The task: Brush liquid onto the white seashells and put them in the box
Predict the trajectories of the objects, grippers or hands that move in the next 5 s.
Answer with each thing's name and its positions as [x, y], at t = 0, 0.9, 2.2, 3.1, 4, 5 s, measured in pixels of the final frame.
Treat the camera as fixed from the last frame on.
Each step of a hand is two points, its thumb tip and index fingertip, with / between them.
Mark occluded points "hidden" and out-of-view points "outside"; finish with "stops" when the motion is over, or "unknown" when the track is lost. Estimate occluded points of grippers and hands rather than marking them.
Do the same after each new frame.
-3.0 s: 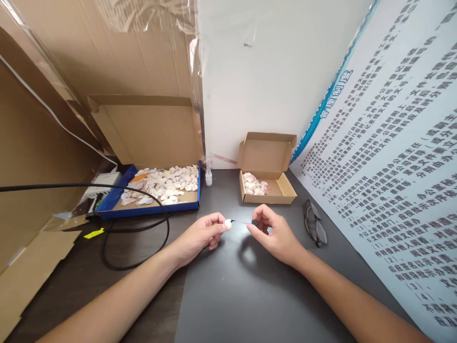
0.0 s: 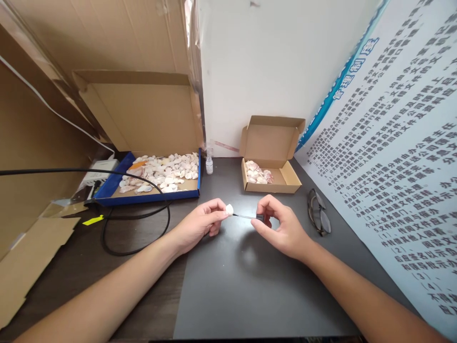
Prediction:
right hand: [251, 221]/[260, 218] [245, 229]/[258, 226] [248, 222]/[262, 221] [247, 232]/[262, 227] [247, 231]/[261, 228] [247, 228]/[260, 225]

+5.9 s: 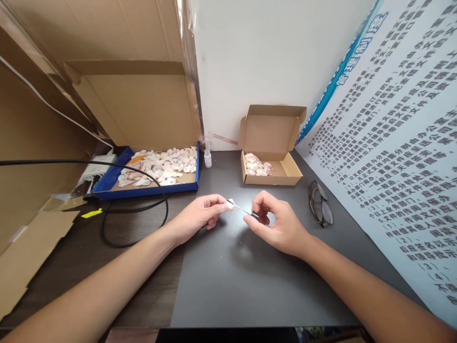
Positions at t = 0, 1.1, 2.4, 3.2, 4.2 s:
white seashell: [231, 203] [230, 202] [233, 172] [239, 167] [233, 173]
small brush with black cap handle: [248, 212] [250, 205] [242, 175] [257, 171] [254, 169]
small brown cardboard box of shells: [271, 159] [271, 159] [271, 159] [271, 159] [284, 152]
left hand: [231, 207]/[227, 212] [231, 206]/[227, 210] [237, 174]/[231, 177] [243, 168]/[238, 170] [238, 173]/[235, 176]
right hand: [245, 219]/[258, 217] [247, 212]/[260, 211] [240, 174]/[246, 175] [254, 163]/[258, 168] [259, 162]/[261, 170]

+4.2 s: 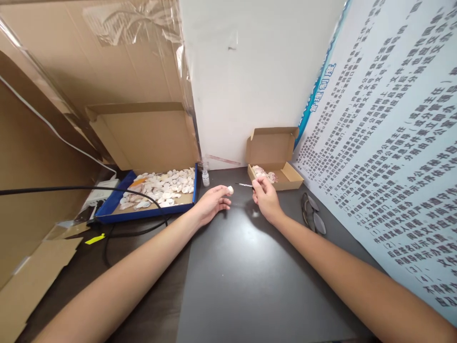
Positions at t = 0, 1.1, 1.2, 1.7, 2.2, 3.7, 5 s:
right hand: [252, 179]/[256, 186] [244, 185]/[249, 189] [244, 184]/[249, 189] [245, 185]/[251, 189] [245, 186]/[251, 188] [244, 185]/[248, 189] [243, 186]/[247, 190]

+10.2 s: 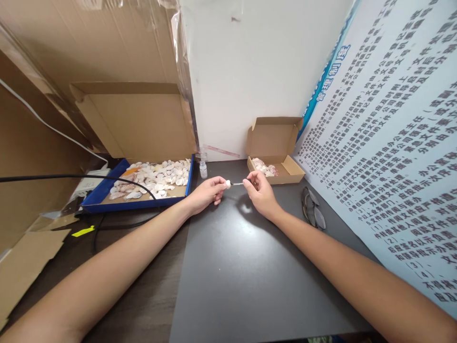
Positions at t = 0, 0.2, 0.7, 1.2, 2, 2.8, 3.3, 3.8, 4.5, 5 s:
right hand: [243, 180]/[248, 182] [244, 179]/[249, 181] [244, 180]/[250, 180] [244, 180]/[250, 181] [242, 182]/[247, 182] [243, 183]/[250, 181] [243, 187]/[249, 184] [241, 191]/[249, 187] [238, 196]/[245, 192] [238, 193]/[244, 190]

